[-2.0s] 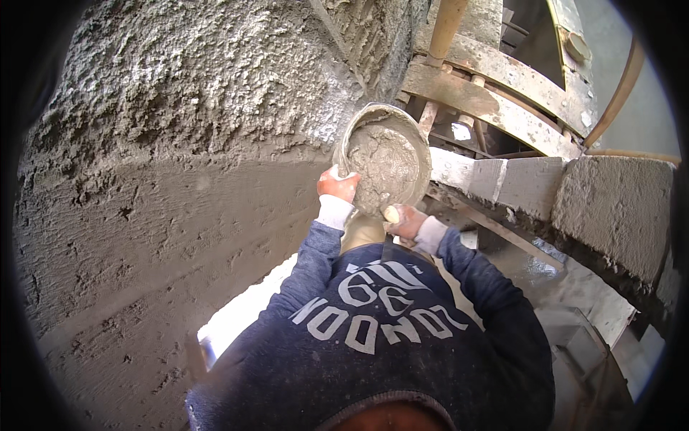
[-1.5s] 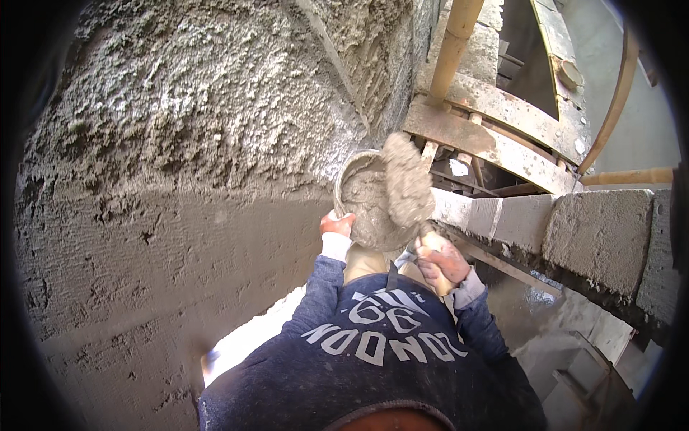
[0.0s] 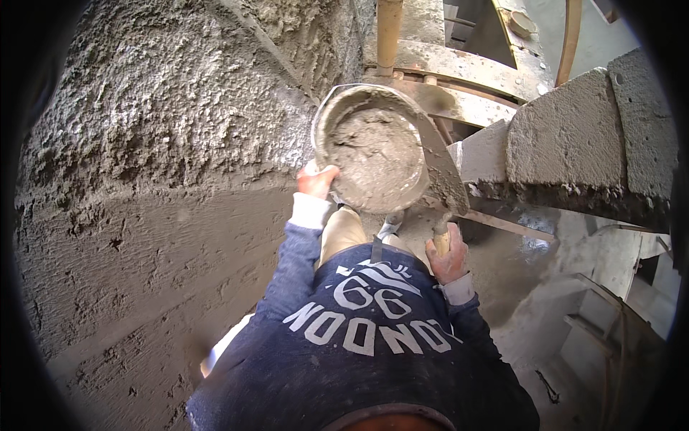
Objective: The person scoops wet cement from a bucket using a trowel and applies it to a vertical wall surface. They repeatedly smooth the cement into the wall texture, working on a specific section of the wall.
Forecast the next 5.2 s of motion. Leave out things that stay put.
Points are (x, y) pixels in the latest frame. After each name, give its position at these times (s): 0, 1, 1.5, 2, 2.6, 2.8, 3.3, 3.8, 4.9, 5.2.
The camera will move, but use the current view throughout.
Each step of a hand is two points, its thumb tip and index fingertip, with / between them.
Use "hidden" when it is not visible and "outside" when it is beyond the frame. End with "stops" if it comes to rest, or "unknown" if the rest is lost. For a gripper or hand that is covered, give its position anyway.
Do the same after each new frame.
cement-coated bucket: (372, 149) (388, 148) (397, 156) (398, 162) (393, 161) (394, 162) (394, 164) (398, 170) (398, 164) (396, 164)
wooden-handled trowel: (445, 189) (409, 177) (435, 162) (396, 197) (408, 142) (396, 143) (443, 161) (425, 189) (412, 186) (410, 186)
left hand: (334, 171)/(332, 167) (357, 150)/(346, 130) (368, 158)/(362, 146) (367, 164)/(365, 155) (366, 163)/(361, 154) (361, 162)/(358, 155) (354, 168)/(357, 159) (364, 179)/(362, 170) (369, 176)/(365, 163) (369, 177)/(358, 161)
right hand: (428, 242)/(441, 226) (424, 211)/(429, 198) (446, 207)/(456, 199) (386, 222)/(390, 220) (421, 186)/(424, 180) (411, 208)/(409, 184) (443, 228)/(450, 203) (429, 221)/(430, 222) (433, 236)/(440, 212) (426, 226)/(432, 209)

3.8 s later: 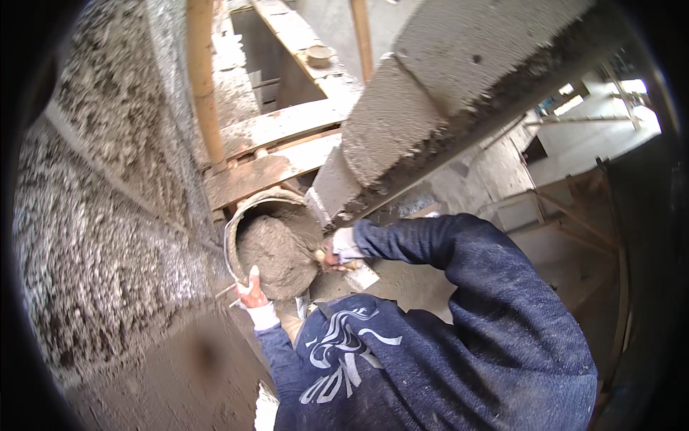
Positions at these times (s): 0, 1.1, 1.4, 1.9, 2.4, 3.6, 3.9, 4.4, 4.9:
cement-coated bucket: (274, 245) (271, 240) (270, 240) (269, 241) (270, 243) (221, 284) (224, 275) (222, 295) (214, 321)
wooden-handled trowel: (306, 246) (294, 250) (293, 251) (298, 258) (300, 248) (251, 304) (255, 290) (263, 180) (217, 86)
left hand: (253, 270)/(246, 264) (255, 264)/(245, 257) (255, 266)/(239, 258) (253, 262)/(241, 254) (249, 263)/(230, 251) (208, 309)/(187, 293) (209, 303)/(191, 288) (208, 321)/(192, 308) (208, 343)/(191, 332)
right hand: (326, 267)/(329, 268) (339, 276)/(330, 254) (328, 273)/(322, 257) (332, 286)/(325, 266) (327, 277)/(324, 259) (291, 324)/(290, 323) (297, 315)/(295, 315) (289, 231)/(275, 221) (181, 110)/(191, 107)

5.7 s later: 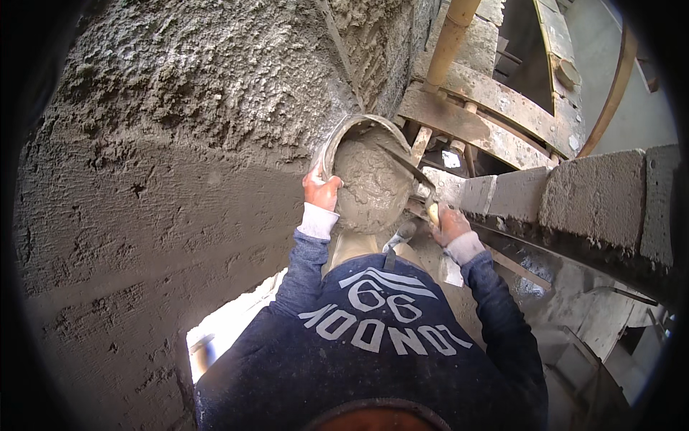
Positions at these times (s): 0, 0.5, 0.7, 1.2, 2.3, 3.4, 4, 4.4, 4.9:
cement-coated bucket: (368, 173) (385, 174) (383, 165) (365, 154) (341, 197) (343, 192) (368, 169) (387, 155) (373, 162)
wooden-handled trowel: (416, 176) (393, 214) (392, 194) (428, 156) (369, 28) (477, 8) (402, 161) (389, 171) (390, 171)
left hand: (335, 181)/(332, 157) (355, 179)/(353, 157) (350, 173)/(347, 150) (336, 163)/(332, 146) (318, 208)/(314, 192) (324, 202)/(317, 183) (336, 179)/(326, 161) (356, 159)/(350, 151) (342, 168)/(334, 144)
right hand: (432, 227)/(441, 213) (399, 245)/(399, 242) (405, 234)/(405, 231) (443, 214)/(427, 209) (333, 51)/(341, 49) outside (417, 211)/(426, 196) (398, 204)/(408, 192) (395, 222)/(405, 205)

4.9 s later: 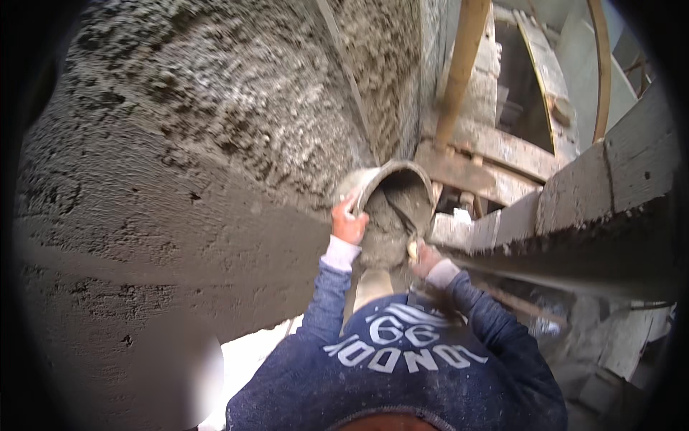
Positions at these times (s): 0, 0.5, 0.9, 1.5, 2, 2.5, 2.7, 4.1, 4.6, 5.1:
cement-coated bucket: (390, 211) (399, 214) (391, 203) (384, 202) (357, 223) (367, 230) (384, 219) (374, 208) (360, 244) (356, 251)
wooden-handled trowel: (405, 221) (409, 252) (390, 241) (444, 174) (484, 54) (381, 117) (429, 226) (461, 160) (464, 26) (367, 93)
left hand: (362, 217)/(355, 196) (368, 218)/(367, 193) (360, 214)/(356, 188) (351, 210)/(349, 191) (338, 232)/(330, 208) (340, 240)/(333, 221) (358, 230)/(351, 209) (343, 219)/(337, 201) (332, 258)/(321, 237) (335, 263)/(326, 246)
right hand: (411, 266)/(419, 252) (404, 280)/(408, 275) (398, 275)/(395, 273) (457, 226)/(441, 217) (438, 48)/(448, 51) (374, 188)/(383, 169) (445, 274)/(451, 253) (465, 216)/(454, 204) (408, 33)/(423, 30) (337, 123)/(339, 124)

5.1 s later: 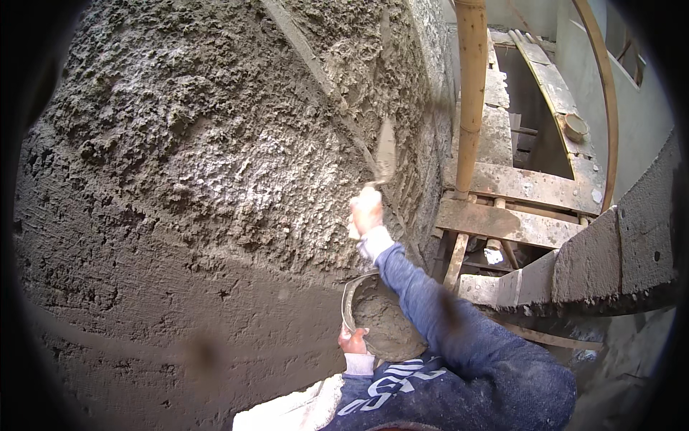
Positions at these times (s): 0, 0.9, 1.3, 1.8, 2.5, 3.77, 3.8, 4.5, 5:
cement-coated bucket: (383, 318) (375, 303) (383, 306) (381, 305) (385, 304) (420, 280) (420, 277) (417, 271) (419, 270)
wooden-handled trowel: (383, 164) (395, 63) (399, 106) (370, 105) (447, 42) (441, 257) (435, 255) (439, 285) (437, 281)
left hand: (364, 330)/(355, 315) (356, 319)/(348, 302) (359, 316)/(349, 301) (361, 321)/(353, 303) (365, 316)/(356, 301) (387, 287)/(386, 261) (389, 286)/(388, 260) (376, 276)/(373, 247) (378, 275)/(374, 242)
right hand: (357, 198)/(359, 198) (387, 90)/(376, 83) (380, 133)/(384, 131) (346, 132)/(352, 130) (404, 63)/(419, 57) (453, 291)/(456, 274) (453, 289)/(453, 272) (466, 315)/(467, 298) (466, 311)/(466, 294)

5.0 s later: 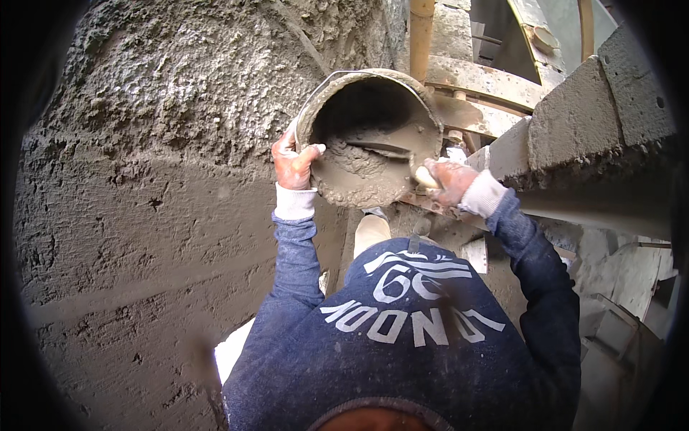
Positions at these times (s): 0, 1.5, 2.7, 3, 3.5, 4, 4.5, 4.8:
cement-coated bucket: (368, 138) (396, 150) (408, 140) (407, 140) (406, 148) (397, 146) (375, 138) (380, 147)
wooden-handled trowel: (394, 155) (434, 133) (431, 178) (407, 199) (450, 164) (384, 190) (391, 176) (391, 179)
left hand: (321, 147)/(313, 112) (369, 156)/(366, 133) (366, 150)/(354, 124) (363, 151)/(353, 124) (373, 156)/(364, 131) (356, 164)/(343, 129) (337, 155)/(323, 131) (342, 160)/(332, 136)
right hand: (431, 187)/(429, 169) (457, 172)/(463, 165) (430, 222)/(438, 213) (415, 247)/(414, 229) (449, 208)/(455, 210) (410, 232)/(402, 229) (412, 227)/(407, 222) (410, 216)/(408, 218)

